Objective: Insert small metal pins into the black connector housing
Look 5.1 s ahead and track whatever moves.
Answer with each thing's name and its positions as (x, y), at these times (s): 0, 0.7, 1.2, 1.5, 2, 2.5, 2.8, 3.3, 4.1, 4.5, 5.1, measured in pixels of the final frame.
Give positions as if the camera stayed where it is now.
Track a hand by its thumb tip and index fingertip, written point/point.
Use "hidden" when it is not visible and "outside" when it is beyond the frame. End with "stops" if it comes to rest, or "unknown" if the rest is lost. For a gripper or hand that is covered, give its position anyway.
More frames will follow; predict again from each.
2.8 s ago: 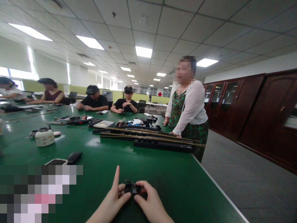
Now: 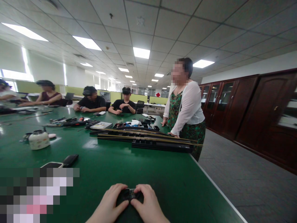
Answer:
small metal connector insert: (132, 194) (138, 186) (146, 179) (146, 178) (146, 178) (142, 182) (138, 186) (133, 196) stops
right hand: (135, 203)/(134, 195) (140, 189)/(139, 184) (146, 181)/(146, 176) (147, 180)/(146, 175) (146, 180)/(146, 175) (144, 185)/(143, 180) (139, 190)/(138, 185) (134, 200)/(132, 193) (134, 203)/(132, 196) (134, 203)/(132, 198) (137, 204)/(134, 191)

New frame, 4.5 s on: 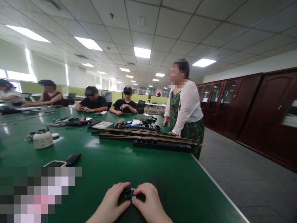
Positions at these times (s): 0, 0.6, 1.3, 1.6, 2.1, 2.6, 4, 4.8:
small metal connector insert: (134, 196) (133, 196) (133, 194) (133, 193) (136, 188) (147, 178) (137, 188) (133, 195)
right hand: (135, 201)/(133, 196) (138, 202)/(135, 189) (136, 200)/(135, 194) (136, 197)/(134, 193) (139, 190)/(137, 185) (147, 179)/(147, 174) (139, 190)/(137, 189) (134, 202)/(132, 195)

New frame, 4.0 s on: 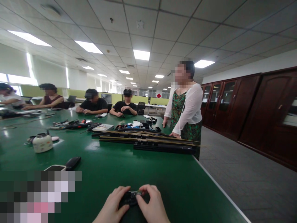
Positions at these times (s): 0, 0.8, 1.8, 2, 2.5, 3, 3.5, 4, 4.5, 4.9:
black connector housing: (130, 198) (129, 198) (130, 197) (131, 195) (131, 193) stops
small metal connector insert: (139, 193) (135, 200) (134, 199) (134, 196) (135, 192) stops
left hand: (125, 206)/(132, 189) (126, 206)/(133, 191) (127, 205)/(131, 190) (128, 202)/(131, 187) (132, 198)/(131, 186) stops
right hand: (141, 195)/(139, 193) (136, 207)/(133, 200) (138, 206)/(135, 193) (138, 202)/(136, 188) (138, 200)/(136, 190) (137, 198)/(135, 191) stops

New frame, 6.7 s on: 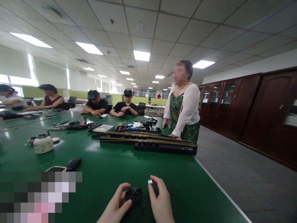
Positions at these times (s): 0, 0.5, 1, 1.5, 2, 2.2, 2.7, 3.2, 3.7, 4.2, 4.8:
small metal connector insert: (150, 181) (152, 181) (147, 184) (145, 186) (145, 186) (144, 187) (141, 189) (140, 190) (136, 198) (135, 197) (135, 202)
left hand: (132, 199)/(132, 187) (132, 199)/(131, 187) (132, 198)/(132, 186) (131, 198)/(131, 187) (132, 198)/(131, 187) (132, 199)/(132, 187) (133, 200)/(132, 187) (133, 201)/(132, 187) (132, 202)/(133, 189) (133, 200)/(133, 188) (127, 208)/(132, 192)
right hand: (151, 183)/(150, 177) (152, 183)/(151, 177) (148, 187)/(147, 183) (145, 190)/(144, 184) (145, 191)/(144, 184) (145, 191)/(144, 185) (142, 194)/(141, 187) (141, 195)/(140, 188) (137, 203)/(134, 199) (137, 202)/(135, 193) (139, 207)/(135, 199)

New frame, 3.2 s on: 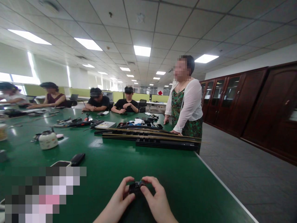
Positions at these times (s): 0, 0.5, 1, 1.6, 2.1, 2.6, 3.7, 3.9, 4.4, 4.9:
small metal connector insert: (142, 183) (138, 190) (138, 189) (138, 194) stops
left hand: (136, 193)/(135, 181) (135, 194)/(135, 182) (136, 192)/(135, 182) (130, 199)/(134, 185) (130, 200)/(134, 183) (131, 199)/(134, 184) (133, 199)/(135, 187) stops
right hand: (143, 187)/(142, 181) (139, 195)/(137, 191) (140, 194)/(137, 186) (142, 198)/(137, 192) (141, 199)/(138, 193) stops

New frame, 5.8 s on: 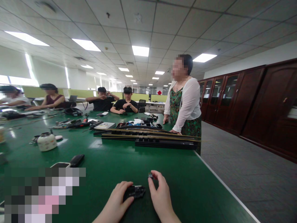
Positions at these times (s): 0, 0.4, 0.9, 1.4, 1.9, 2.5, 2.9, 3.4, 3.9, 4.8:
small metal connector insert: (150, 175) (154, 173) (148, 180) (140, 187) (137, 194) (138, 193) (138, 193) (138, 192) (137, 188) (137, 187)
right hand: (151, 178)/(150, 173) (154, 176)/(154, 170) (149, 182)/(147, 178) (142, 190)/(140, 182) (139, 200)/(137, 195) (141, 199)/(138, 193) (141, 199)/(138, 192) (141, 199)/(138, 190) (139, 194)/(137, 187) (139, 192)/(137, 185)

